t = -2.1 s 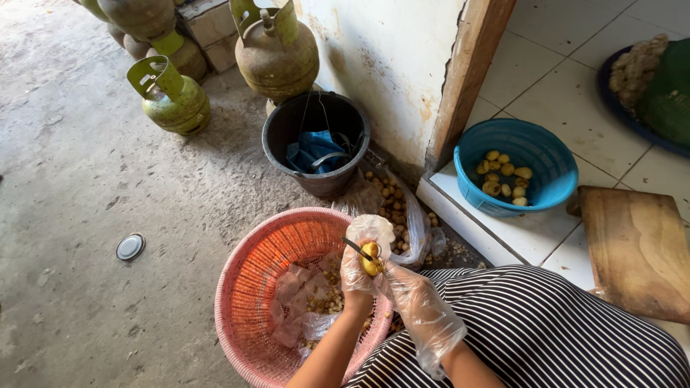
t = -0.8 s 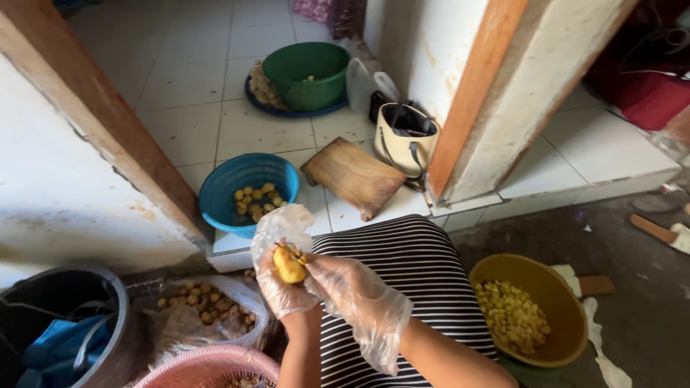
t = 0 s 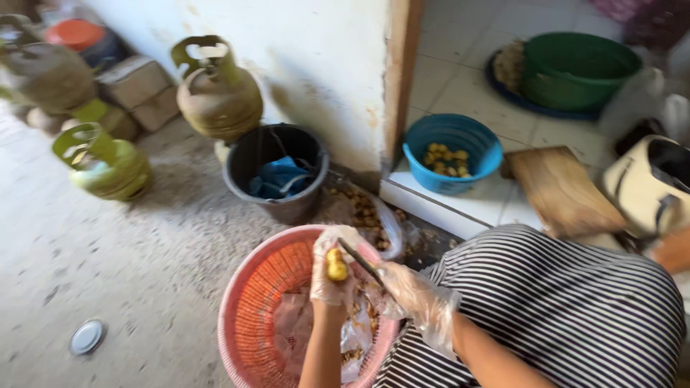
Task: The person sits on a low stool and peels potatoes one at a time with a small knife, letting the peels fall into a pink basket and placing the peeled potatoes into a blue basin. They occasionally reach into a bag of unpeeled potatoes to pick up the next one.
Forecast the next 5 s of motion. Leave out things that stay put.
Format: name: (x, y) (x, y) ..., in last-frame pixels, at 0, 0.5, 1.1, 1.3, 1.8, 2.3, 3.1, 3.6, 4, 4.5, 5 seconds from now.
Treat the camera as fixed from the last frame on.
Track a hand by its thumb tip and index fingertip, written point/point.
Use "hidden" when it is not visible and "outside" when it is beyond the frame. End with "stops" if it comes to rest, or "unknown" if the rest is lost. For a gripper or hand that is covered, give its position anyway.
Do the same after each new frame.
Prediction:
small yellow potato: (336, 265) (339, 259) (349, 234) (351, 230) (357, 225) (360, 224) (371, 228) (356, 230) (356, 230) (358, 235) (359, 243)
small dark-bladed knife: (364, 265) (355, 248) (352, 241) (364, 231) (371, 227) (382, 224) (387, 217) (383, 222) (381, 229) (382, 229) (377, 235)
left hand: (322, 250)/(327, 243) (322, 245)/(329, 241) (334, 231)/(341, 226) (340, 229)/(347, 225) (340, 211)/(353, 211) (349, 211)/(359, 211) (358, 221)/(366, 215) (342, 219)/(349, 216) (342, 220)/(350, 220) (344, 223)/(351, 221) (342, 228)/(352, 228)
right hand: (378, 271)/(368, 271) (377, 250)/(361, 252) (383, 260)/(378, 251) (399, 249)/(388, 231) (409, 243)/(399, 233) (405, 242)/(390, 229) (424, 242)/(411, 221) (404, 241)/(390, 226) (406, 246)/(393, 230) (407, 244)/(397, 230) (405, 246)/(391, 238)

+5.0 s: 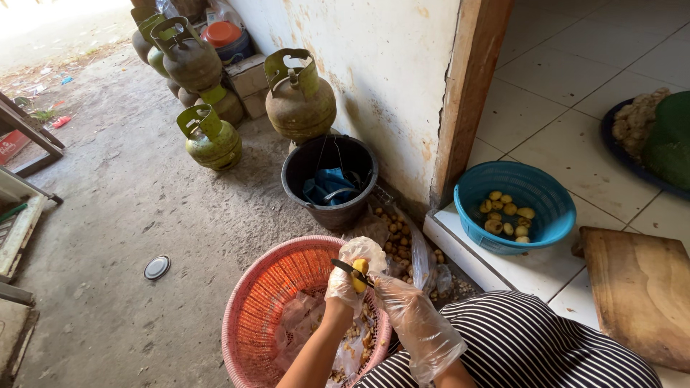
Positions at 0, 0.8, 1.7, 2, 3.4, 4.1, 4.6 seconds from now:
left hand: (347, 255)/(359, 258) (351, 260)/(364, 263) (346, 266)/(357, 270) (345, 266)/(355, 271) (345, 262)/(357, 271) (345, 262)/(355, 269) (337, 267)/(348, 270)

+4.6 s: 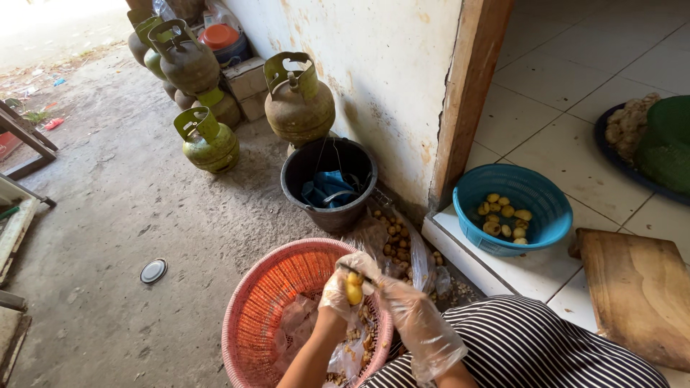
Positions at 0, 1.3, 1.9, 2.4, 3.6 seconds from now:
left hand: (339, 269)/(349, 272) (333, 263)/(344, 269) (345, 270)/(356, 277) (353, 269)/(360, 276) (362, 268)/(368, 271)
right hand: (381, 294)/(376, 283) (373, 302)/(366, 290) (380, 311)/(372, 292) (377, 313)/(372, 301) (394, 311)/(402, 282)

